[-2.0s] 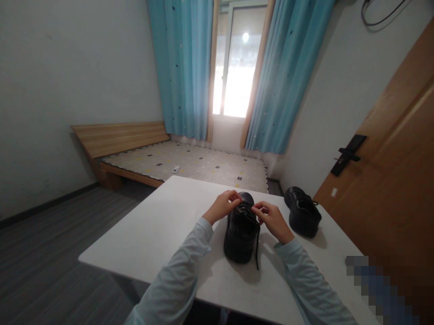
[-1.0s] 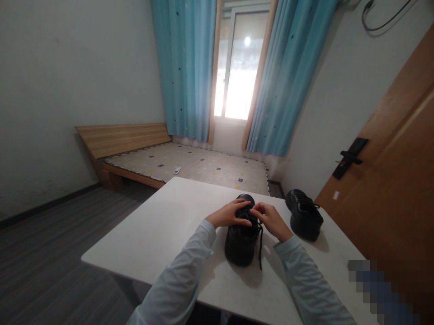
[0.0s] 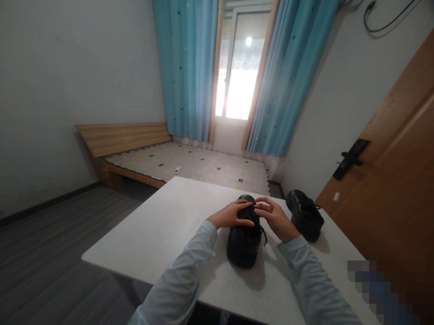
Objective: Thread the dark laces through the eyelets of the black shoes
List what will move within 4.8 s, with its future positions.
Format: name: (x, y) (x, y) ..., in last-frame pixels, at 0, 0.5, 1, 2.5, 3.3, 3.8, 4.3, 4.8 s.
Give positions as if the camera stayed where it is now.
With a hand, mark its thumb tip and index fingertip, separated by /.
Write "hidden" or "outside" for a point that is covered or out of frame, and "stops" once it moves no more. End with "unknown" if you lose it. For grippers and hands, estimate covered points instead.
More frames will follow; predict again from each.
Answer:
black shoelace: (256, 209) (265, 204) (267, 201) (253, 213) (255, 215) (254, 214) (252, 212) (247, 207)
left hand: (254, 227)/(254, 203) (254, 228)/(254, 204) (254, 227)/(255, 204) (250, 212)/(246, 210) (249, 208)/(247, 208) (251, 214)/(249, 207) (249, 211)/(245, 204) (244, 204)/(242, 202)
right hand: (255, 210)/(256, 202) (274, 200)/(275, 195) (272, 199)/(276, 197) (258, 213)/(260, 210) (254, 219)/(257, 215) (253, 220)/(251, 211) stops

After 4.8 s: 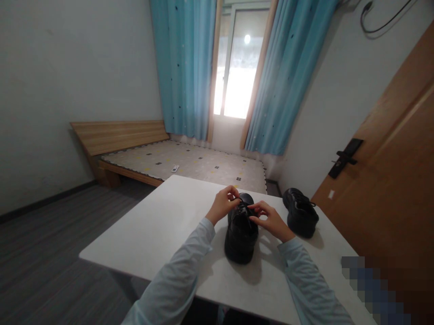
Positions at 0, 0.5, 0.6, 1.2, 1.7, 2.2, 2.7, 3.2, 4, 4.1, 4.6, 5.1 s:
black shoelace: (243, 204) (241, 203) (241, 203) (241, 202) (236, 201) (255, 209) (254, 208) (251, 208) (251, 206) (252, 206) (258, 202) (260, 199)
left hand: (240, 201)/(238, 198) (236, 200)/(238, 197) (237, 200)/(238, 198) (239, 195)/(238, 195) (226, 183)/(228, 186) (238, 193)/(240, 195) (243, 201)/(243, 205) (246, 207)/(243, 204) (248, 215)/(245, 206) stops
right hand: (250, 217)/(248, 209) (250, 217)/(248, 209) (250, 217)/(248, 209) (250, 218)/(248, 209) (251, 218)/(250, 210) (255, 208)/(255, 207) (254, 206)/(256, 210) (252, 206)/(253, 209) (251, 201)/(254, 205) (251, 201)/(254, 205) (266, 196)/(265, 192) (273, 194)/(274, 193)

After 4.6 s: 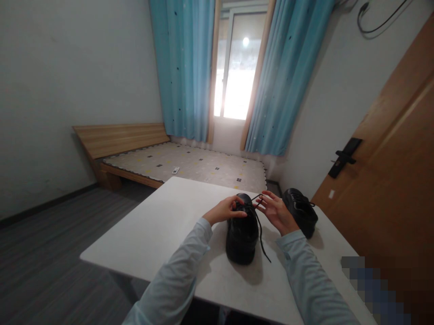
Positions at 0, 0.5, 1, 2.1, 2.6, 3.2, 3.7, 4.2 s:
black shoelace: (256, 203) (258, 200) (257, 217) (244, 206) (244, 206) (238, 201) stops
left hand: (247, 216)/(243, 206) (246, 216)/(243, 206) (245, 215)/(243, 206) (240, 201)/(239, 204) (240, 202)/(239, 201) (235, 197)/(230, 194) (237, 200)/(236, 201) (234, 193)/(233, 196)
right hand: (263, 197)/(263, 193) (270, 194)/(272, 194) (265, 199)/(264, 195) (243, 216)/(244, 199) (245, 218)/(246, 202) (249, 223)/(246, 204) (252, 222)/(249, 204) (252, 222)/(249, 204)

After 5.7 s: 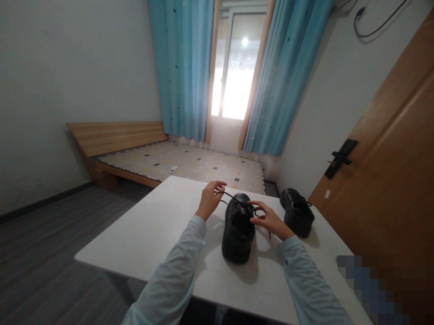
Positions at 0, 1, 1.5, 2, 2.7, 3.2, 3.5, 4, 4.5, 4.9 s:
black shoelace: (232, 197) (255, 212) (254, 207) (253, 204) (255, 206) (257, 206) (260, 201) (261, 201) stops
left hand: (223, 189)/(226, 186) (235, 198)/(236, 201) (241, 217)/(241, 202) stops
right hand: (249, 219)/(248, 204) (251, 205)/(253, 209) (251, 201)/(254, 205) (253, 203)/(256, 198) (255, 205)/(253, 204) (259, 205)/(263, 208) (270, 198)/(274, 201) (275, 197)/(277, 198) (277, 198)/(281, 198) (281, 196)/(284, 196)

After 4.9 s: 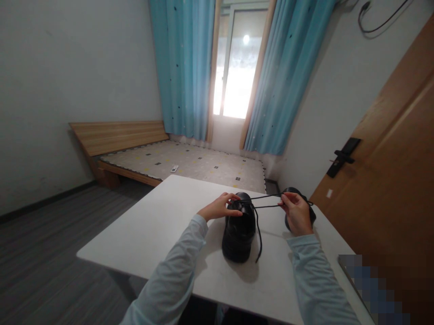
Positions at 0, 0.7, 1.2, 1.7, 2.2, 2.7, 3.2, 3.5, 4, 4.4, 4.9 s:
black shoelace: (264, 199) (264, 197) (260, 204) (243, 202) (242, 201) (239, 199) (236, 195) (235, 192) (235, 190) stops
left hand: (241, 215)/(240, 201) (241, 215)/(240, 201) (239, 205)/(238, 199) (235, 203)/(235, 203) (236, 198)/(235, 199) (237, 200)/(232, 197) (231, 190)/(227, 189) (230, 188)/(224, 185) (227, 184)/(222, 183) (223, 182)/(219, 181) (219, 179)/(214, 180)
right hand: (282, 195)/(285, 195) (285, 192)/(287, 192) (272, 198)/(270, 195) (250, 212)/(249, 198) (248, 215)/(247, 200) stops

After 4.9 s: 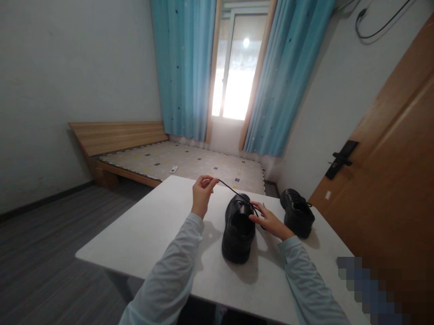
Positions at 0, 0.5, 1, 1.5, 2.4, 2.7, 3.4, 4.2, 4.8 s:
black shoelace: (231, 189) (232, 187) (255, 203) (262, 199) (257, 213) (254, 208) (235, 197) (224, 189) (216, 187)
left hand: (218, 180)/(213, 180) (218, 180)/(215, 179) (239, 201)/(237, 198) (232, 199)/(233, 199) (232, 201)/(233, 201) (231, 201)/(232, 201) (227, 194)/(227, 195) (210, 180)/(210, 183) (195, 176)/(195, 177)
right hand: (250, 216)/(248, 202) (249, 216)/(247, 202) (256, 203)/(258, 204) (285, 192)/(288, 194) (257, 202)/(256, 200) (245, 210)/(245, 198) (243, 215)/(244, 201) unknown

